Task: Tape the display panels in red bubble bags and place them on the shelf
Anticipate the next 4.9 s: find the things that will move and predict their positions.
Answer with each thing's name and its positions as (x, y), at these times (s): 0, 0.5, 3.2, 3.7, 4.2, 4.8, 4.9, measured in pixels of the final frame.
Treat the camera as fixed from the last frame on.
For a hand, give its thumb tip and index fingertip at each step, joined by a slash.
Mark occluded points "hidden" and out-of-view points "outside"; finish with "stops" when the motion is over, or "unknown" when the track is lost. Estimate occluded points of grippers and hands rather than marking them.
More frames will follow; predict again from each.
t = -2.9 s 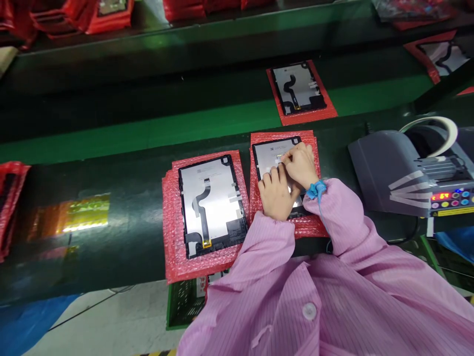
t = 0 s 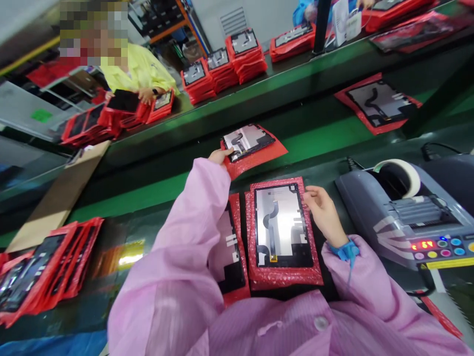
display panel on red bubble bag: (250, 144) (282, 226) hidden hidden hidden hidden hidden
white tape strip: hidden (441, 282) hidden (264, 234) (261, 226) hidden hidden
left hand: (238, 146)/(237, 145) (264, 238)/(258, 219) (270, 259)/(268, 237) (268, 258)/(267, 239) (269, 254)/(267, 231) (281, 233)/(270, 216) (281, 231)/(270, 215)
right hand: (304, 195)/(306, 190) (298, 223)/(297, 215) unknown

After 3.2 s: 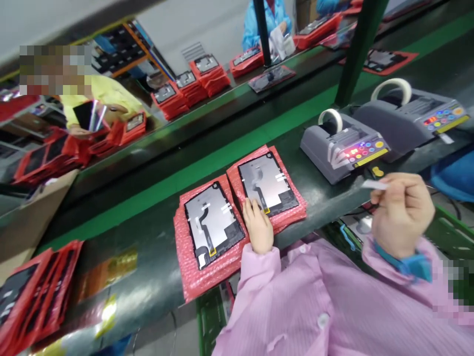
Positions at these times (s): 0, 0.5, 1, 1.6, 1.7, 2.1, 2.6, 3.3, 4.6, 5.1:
display panel on red bubble bag: (267, 186) (267, 186) (267, 186) (267, 186) (267, 186) (267, 186) (267, 186) (267, 186) (268, 184) (259, 175)
white tape strip: hidden hidden hidden (441, 137) (443, 138) (439, 130) (255, 169) (255, 170) (260, 170) (255, 164)
left hand: (261, 211)/(257, 196) (260, 211)/(256, 198) (261, 208)/(255, 192) (266, 189)/(255, 181) (267, 188)/(255, 181) (266, 187)/(257, 177) (266, 186)/(258, 175) (266, 185)/(256, 173) (239, 190)/(242, 187) (241, 183)/(235, 181)

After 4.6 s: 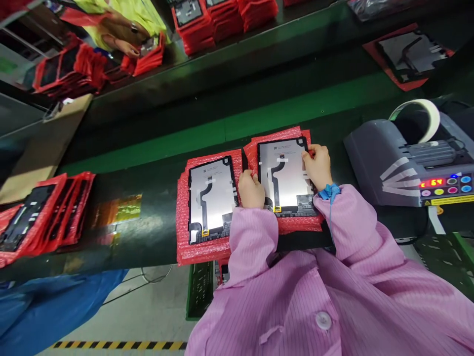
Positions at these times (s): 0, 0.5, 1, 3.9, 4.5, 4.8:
display panel on red bubble bag: (287, 178) (283, 171) (280, 181) (208, 206) stops
display panel on red bubble bag: (410, 54) (410, 54) (410, 54) (286, 155) (284, 185) (284, 185)
left hand: (252, 177)/(256, 174) (258, 178)/(251, 169) (266, 192)/(246, 166) (265, 157)/(255, 146) (282, 205)/(273, 188) (281, 200)/(271, 186)
right hand: (305, 154)/(306, 150) (318, 144)/(317, 137) (311, 148)/(311, 141) (321, 164)/(314, 158) (298, 187)/(290, 171) (274, 177)/(275, 177)

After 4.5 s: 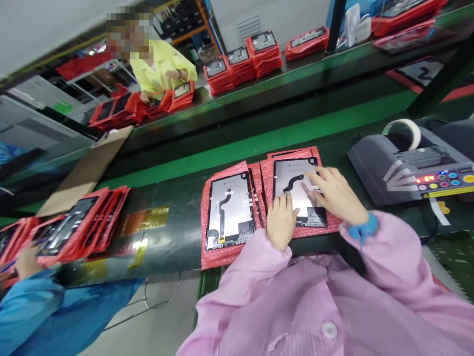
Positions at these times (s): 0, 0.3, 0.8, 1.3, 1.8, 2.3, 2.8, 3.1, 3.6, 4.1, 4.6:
white tape strip: (438, 212) (438, 212) (438, 212) (437, 208) (289, 182) (282, 187) (281, 187) (280, 187) (279, 189) hidden hidden
left hand: (298, 208)/(288, 193) (297, 203)/(287, 192) (297, 202)/(287, 186) (297, 202)/(288, 188) (296, 202)/(290, 190) (296, 203)/(289, 190) (296, 204)/(288, 190) (298, 202)/(287, 189) (297, 203)/(286, 189) (292, 203)/(288, 198) (297, 193)/(289, 180)
right hand: (312, 190)/(304, 177) (289, 184)/(289, 184) (289, 175)/(288, 172) (450, 209)/(440, 219) (286, 178)/(296, 178) (280, 189)/(286, 185) (279, 189)/(285, 185) (278, 188)/(285, 181) (282, 186)/(284, 184) (289, 164)/(286, 163) outside

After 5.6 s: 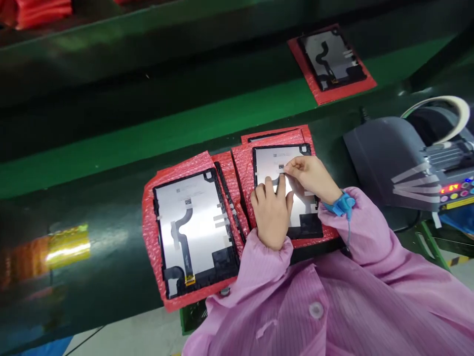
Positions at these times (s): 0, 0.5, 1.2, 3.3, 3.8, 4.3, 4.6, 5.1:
display panel on red bubble bag: (287, 192) (287, 192) (287, 192) (195, 223) stops
display panel on red bubble bag: (330, 60) (330, 60) (330, 60) (274, 75) (291, 151) (290, 188) (286, 186) (286, 186)
white tape strip: hidden hidden hidden hidden (448, 222) (448, 222) (439, 215) (293, 225)
left hand: (290, 192)/(282, 175) (290, 191)/(282, 175) (256, 203)/(244, 187) (261, 70)/(253, 75) (277, 157)/(262, 150) (275, 239)/(274, 214) (299, 257)/(291, 232) (299, 239)/(284, 217)
right hand: (285, 169)/(287, 175) (285, 169)/(285, 175) (311, 176)/(315, 175) (319, 146)/(314, 148) (349, 163)/(330, 161) (344, 222)/(348, 208) (451, 223)/(427, 223) (294, 218)/(302, 210)

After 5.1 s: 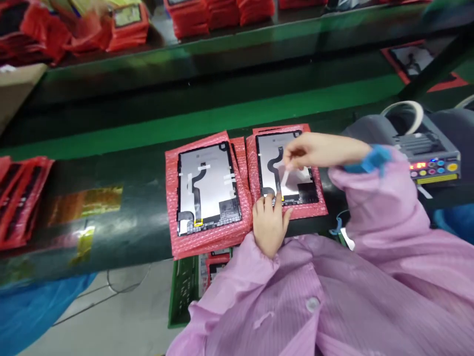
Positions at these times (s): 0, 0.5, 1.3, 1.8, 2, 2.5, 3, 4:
white tape strip: (285, 176) (267, 167) (267, 168) (268, 165) (268, 165) (268, 165) (268, 165) hidden
left hand: (293, 207)/(282, 192) (288, 204)/(279, 192) (286, 186)/(272, 175) (278, 186)/(269, 171) (278, 190)/(272, 180) (276, 190)/(273, 178) (276, 190)/(273, 176) (280, 197)/(275, 183)
right hand: (287, 173)/(294, 169) (267, 167)/(270, 163) (267, 162)/(264, 152) (334, 175)/(330, 172) (312, 160)/(311, 157) (275, 151)/(277, 150) (274, 156)/(275, 143) (268, 160)/(270, 147)

